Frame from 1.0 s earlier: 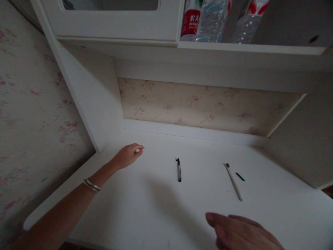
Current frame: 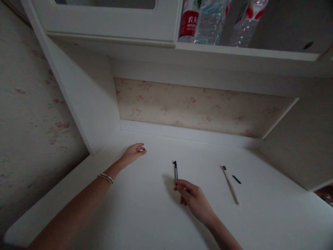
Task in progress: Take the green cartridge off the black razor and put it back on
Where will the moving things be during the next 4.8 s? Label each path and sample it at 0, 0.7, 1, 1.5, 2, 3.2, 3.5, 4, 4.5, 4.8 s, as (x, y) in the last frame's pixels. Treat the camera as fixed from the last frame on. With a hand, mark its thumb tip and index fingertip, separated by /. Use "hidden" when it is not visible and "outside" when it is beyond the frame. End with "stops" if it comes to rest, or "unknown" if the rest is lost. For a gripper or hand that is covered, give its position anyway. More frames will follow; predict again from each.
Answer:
green razor cartridge: (142, 149) (160, 166) (157, 166) (158, 166) (161, 168) (168, 173) (168, 174) (167, 175) (167, 177) (167, 179)
black and silver razor handle: (176, 173) (180, 171) (182, 172) (176, 194) (169, 193) (172, 193) (172, 194) (173, 193) (174, 197) (174, 197)
left hand: (146, 151)/(144, 145) (154, 165)/(158, 161) (152, 165)/(156, 160) (153, 167)/(157, 161) (155, 168)/(159, 162) (165, 177)/(167, 169) (165, 178)/(167, 169) (163, 181)/(167, 169) (163, 183)/(167, 173) (163, 186)/(168, 175)
right hand: (179, 185)/(174, 183) (182, 173)/(179, 170) (181, 172)/(182, 166) (170, 184)/(171, 188) (171, 180)/(165, 194) (172, 182)/(171, 194) (171, 182)/(170, 194) (171, 182)/(169, 193) (171, 183)/(169, 194) (172, 184)/(172, 199)

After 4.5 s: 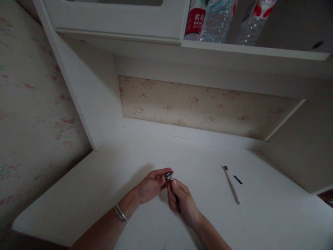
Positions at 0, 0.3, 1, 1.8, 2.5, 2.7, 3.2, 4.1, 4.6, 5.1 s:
green razor cartridge: (169, 174) (169, 176) (170, 176) (169, 179) (166, 184) (166, 183) (168, 181) (168, 173) stops
black and silver razor handle: (175, 194) (176, 194) (177, 193) (177, 196) (174, 200) (174, 199) (176, 197) (175, 184) (174, 192) (172, 187)
left hand: (165, 180)/(170, 170) (165, 183)/(171, 172) (166, 181)/(171, 170) (165, 185)/(171, 176) (162, 191)/(169, 181) (163, 190)/(170, 181) (163, 187)/(170, 177) (164, 175)/(166, 165) (168, 175)/(170, 173) (168, 174)/(169, 172)
right hand: (173, 180)/(171, 191) (174, 181)/(174, 195) (175, 180)/(174, 192) (173, 183)/(173, 196) (170, 187)/(167, 202) (170, 186)/(167, 201) (172, 183)/(168, 195) (173, 179)/(168, 181) (174, 176)/(166, 182) (166, 183)/(163, 180)

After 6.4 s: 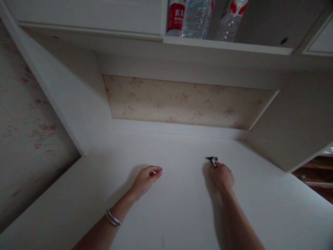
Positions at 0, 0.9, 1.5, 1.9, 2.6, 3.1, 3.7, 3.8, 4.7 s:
left hand: (162, 172)/(163, 170) (164, 192)/(168, 192) stops
right hand: (214, 166)/(213, 165) (165, 195)/(155, 190) stops

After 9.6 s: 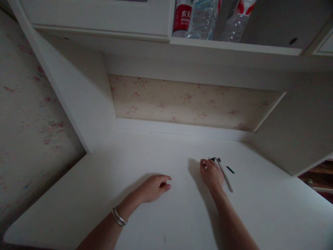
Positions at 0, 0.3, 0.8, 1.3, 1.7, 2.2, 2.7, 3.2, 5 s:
green razor cartridge: (212, 158) (212, 159) (200, 153) (151, 154) (136, 149) (134, 143) stops
black and silver razor handle: (216, 167) (216, 166) (203, 162) (156, 165) (144, 162) (130, 153) (128, 150) stops
white toothbrush: (226, 176) (226, 176) (226, 176) (226, 176) (226, 176) (223, 174) (173, 159) (152, 160) (137, 153)
left hand: (170, 186)/(172, 180) (170, 186)/(173, 181) (170, 186)/(173, 182) (159, 164)/(162, 167) (144, 156)/(146, 156) (132, 150)/(132, 153) (130, 148)/(128, 151) (144, 158)/(145, 158) (135, 159)/(135, 162)
right hand: (203, 163)/(201, 161) (213, 168)/(213, 163) (205, 166)/(200, 162) (159, 167)/(156, 164) (190, 162)/(188, 160) (223, 173)/(225, 176) (172, 158)/(175, 167) (152, 161)/(152, 168) (233, 172)/(227, 167)

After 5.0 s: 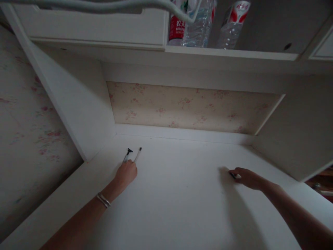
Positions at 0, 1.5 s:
thin dark green strip: (233, 175) (140, 159)
left hand: (133, 167)/(134, 170) (123, 163)/(125, 163)
right hand: (236, 179)/(229, 173) (138, 164)/(141, 161)

